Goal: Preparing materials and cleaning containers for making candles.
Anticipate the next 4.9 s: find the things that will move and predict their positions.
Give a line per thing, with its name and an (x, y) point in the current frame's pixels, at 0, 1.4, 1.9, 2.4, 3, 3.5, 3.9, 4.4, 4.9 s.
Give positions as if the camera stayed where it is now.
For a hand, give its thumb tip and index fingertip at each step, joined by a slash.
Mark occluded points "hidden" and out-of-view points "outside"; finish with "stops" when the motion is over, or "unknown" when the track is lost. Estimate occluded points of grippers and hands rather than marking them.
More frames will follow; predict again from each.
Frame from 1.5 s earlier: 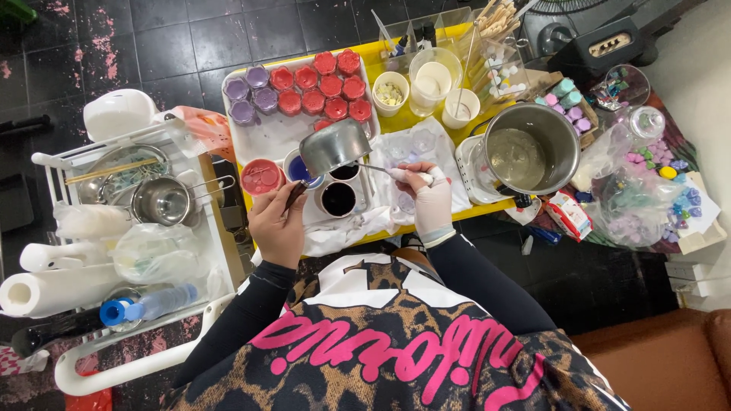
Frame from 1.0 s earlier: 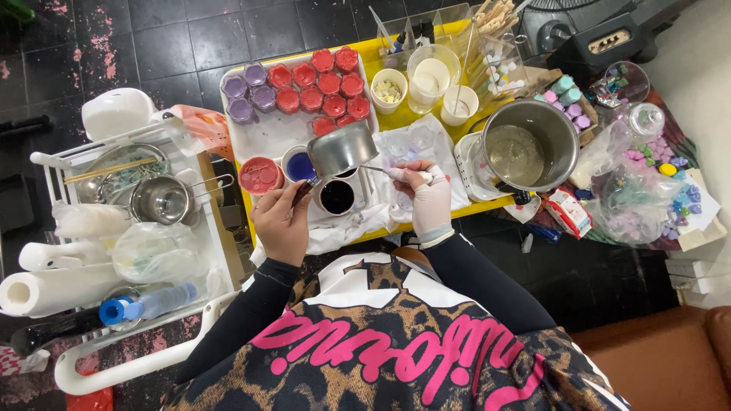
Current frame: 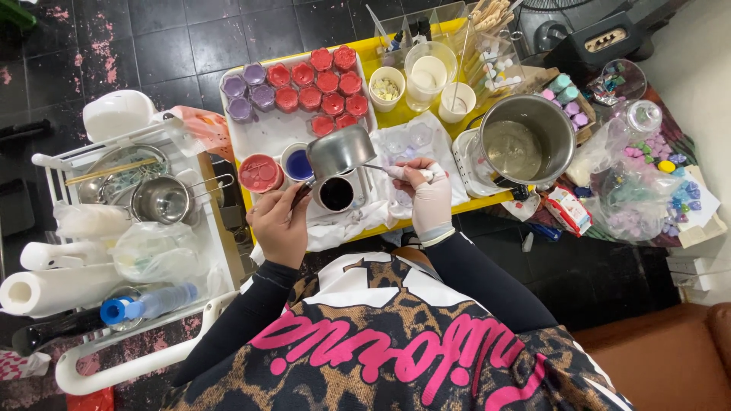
small steel saucepan with wooden handle: (340, 151) (339, 146) (326, 140) (327, 142) (324, 139) (323, 131) (402, 132) (467, 155) (469, 164)
metal spoon with white wrapped handle: (392, 170) (394, 170) (396, 173) (396, 173) (393, 173) (421, 179) (515, 170) (545, 157) (515, 151)
left hand: (310, 197)/(299, 185) (308, 195)/(298, 181) (301, 195)/(291, 182) (303, 196)/(293, 183) (302, 190)/(290, 180) (299, 187)/(287, 176) (357, 177)/(352, 169) (415, 173)/(412, 175) (414, 177)/(409, 181)
right hand: (409, 167)/(411, 164) (414, 169)/(414, 167) (408, 182)/(413, 182) (408, 181)/(414, 181) (410, 173)/(415, 172) (448, 182)/(454, 179) (551, 180)/(562, 173) (562, 166)/(578, 161) (525, 160)/(544, 144)

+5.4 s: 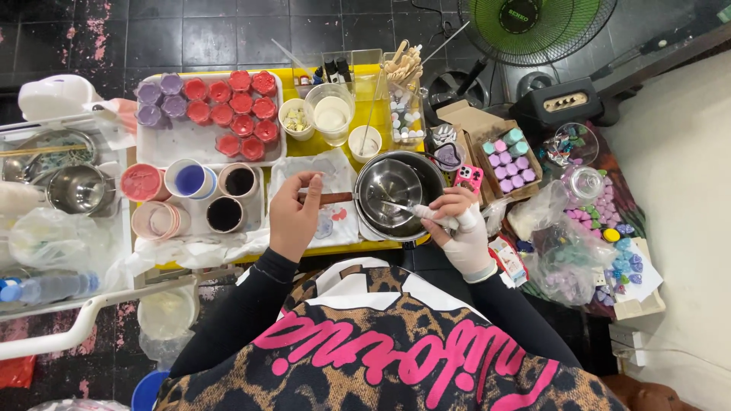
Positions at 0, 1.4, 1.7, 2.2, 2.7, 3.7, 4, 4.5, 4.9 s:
small steel saucepan with wooden handle: (388, 192) (369, 188) stops
stack of empty paper cups: (158, 219) (158, 219) (158, 219) (158, 219) (158, 219) (176, 215) (190, 217) (157, 225) (150, 232)
paper cup of dark wax: (224, 213) (224, 213) (224, 213) (224, 213) (224, 213) (224, 213) (224, 213) (185, 211) (191, 212)
left hand: (319, 180)/(319, 177) (248, 216)/(251, 210) (247, 213)/(249, 209) (251, 213)/(253, 210) (258, 220)/(260, 216) (211, 227)/(142, 214) (217, 226)/(161, 211) (190, 232)/(128, 222) (185, 238)/(118, 230)
right hand: (423, 223)/(437, 216) (420, 231)/(485, 207) (425, 231)/(488, 206) (421, 226)/(482, 202) (443, 212)/(483, 206) (283, 245)/(284, 231) (284, 230)/(290, 217) (281, 230)/(288, 216) (275, 227)/(286, 218)

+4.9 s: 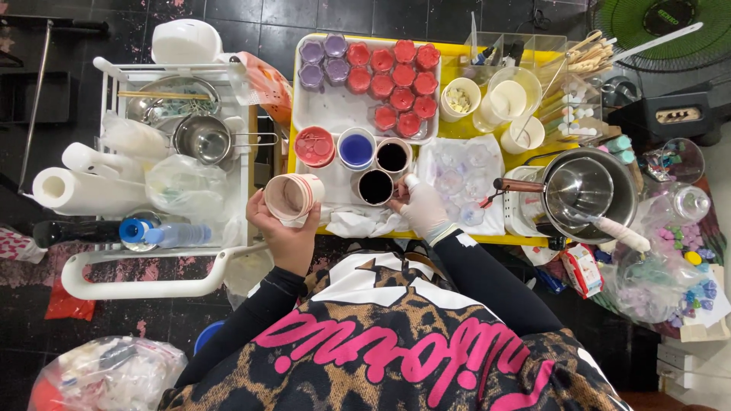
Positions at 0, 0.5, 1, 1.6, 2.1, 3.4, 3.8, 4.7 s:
stack of empty paper cups: (291, 196) (281, 207) (273, 210) (267, 215) (266, 216) (383, 193) (380, 196) (374, 192)
paper cup of dark wax: (376, 186) (359, 186) (338, 187) (321, 183) (318, 181) (327, 180) stops
crumpled stained paper towel: (361, 221) (361, 221) (361, 221) (361, 221) (361, 221) (392, 213) (387, 219) (383, 219)
left hand: (317, 206)/(261, 191) (309, 214)/(255, 201) (302, 218)/(249, 205) (295, 222)/(242, 211) (295, 223)/(243, 212) (379, 217)/(373, 171) (368, 207)/(384, 177) (363, 213)/(369, 173)
right hand: (388, 204)/(403, 197) (376, 202)/(393, 194) (359, 204)/(374, 194) (342, 199)/(356, 190) (336, 198)/(351, 187) (410, 213)/(413, 208) stops

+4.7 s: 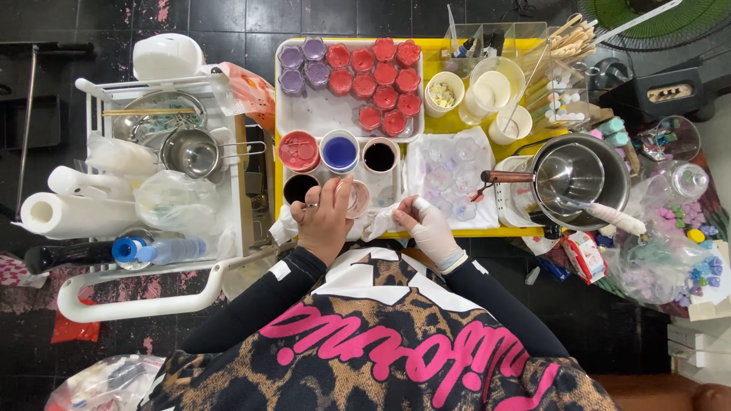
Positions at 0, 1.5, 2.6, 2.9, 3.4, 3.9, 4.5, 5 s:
stack of empty paper cups: (354, 198) (389, 196) (357, 181) stops
small purple candle jar: (291, 81) (291, 81) (291, 81) (291, 81) (298, 79) (307, 88) (341, 107) (341, 107)
crumpled stained paper towel: (372, 224) (338, 221) (356, 210) stops
left hand: (346, 219)/(349, 179) (351, 240)/(346, 226) (319, 228)/(315, 218) (301, 134)/(285, 114) (308, 98)/(277, 59) (306, 107)/(293, 76) (324, 93)/(312, 66) (326, 85)/(309, 52)
right hand: (397, 213)/(398, 213) (381, 219)/(392, 174) (376, 211)/(400, 174) (407, 213)/(411, 212) (433, 228)/(431, 223) (439, 228)/(438, 223) stops

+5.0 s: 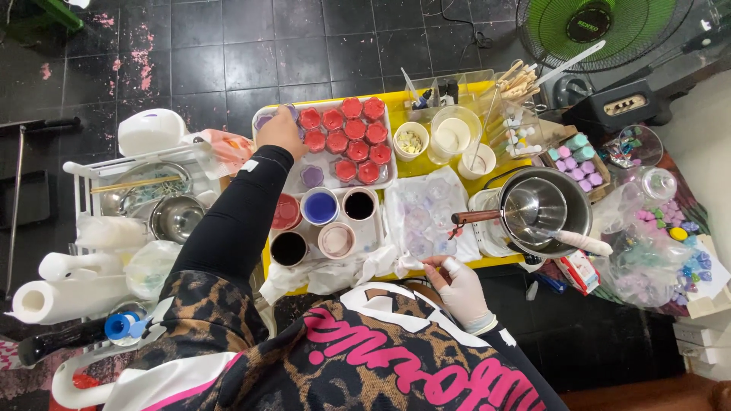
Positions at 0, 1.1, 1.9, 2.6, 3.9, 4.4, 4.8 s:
small purple candle jar: (264, 119) (264, 119) (264, 119) (264, 119) (275, 169) (286, 181) (272, 178)
white paper towel sheet: hidden (396, 207) (404, 201) (395, 244) (396, 261) stops
left hand: (304, 146)/(284, 118) (300, 170)/(279, 157) (325, 259)/(315, 252) (363, 240)/(365, 230) (284, 181)/(274, 158) (294, 190)/(281, 162) (292, 128)/(284, 101)
right hand: (427, 269)/(425, 265) (389, 234)/(394, 230) (406, 221)/(414, 219) (425, 257)/(433, 248) (428, 265)/(427, 263) stops

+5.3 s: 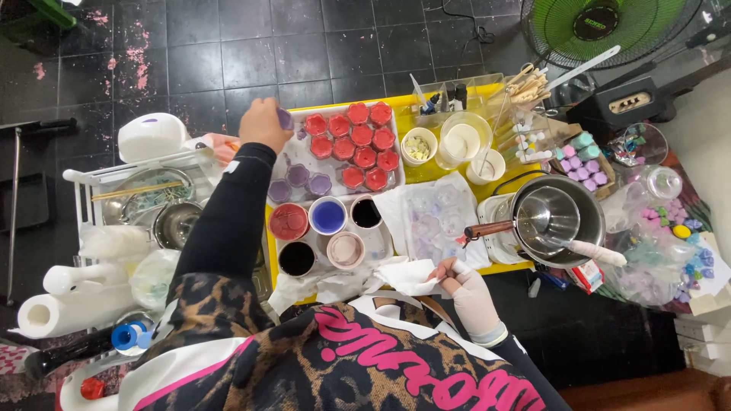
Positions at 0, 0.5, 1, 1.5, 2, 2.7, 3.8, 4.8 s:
small purple candle jar: (283, 119) (340, 168) (333, 166) (328, 173) (322, 181) stops
white paper towel sheet: (409, 275) (407, 271) (414, 278) (429, 281) (451, 279) (511, 293) (435, 280) hidden
small clear glass jar: hidden hidden hidden hidden hidden hidden (411, 282) (427, 339)
left hand: (291, 132)/(276, 111) (342, 180)/(336, 160) (325, 173)/(324, 158) (321, 163)/(320, 165) (434, 285)/(431, 270) (389, 212)/(407, 192) (440, 298)/(428, 262) (434, 372)/(444, 307)
right hand: (439, 279)/(440, 278) (438, 272)/(438, 272) (444, 279)/(444, 281) (450, 285)/(450, 278) (472, 285)/(483, 263) (532, 298)/(517, 271) (439, 309)/(433, 279) (426, 355)/(397, 299)

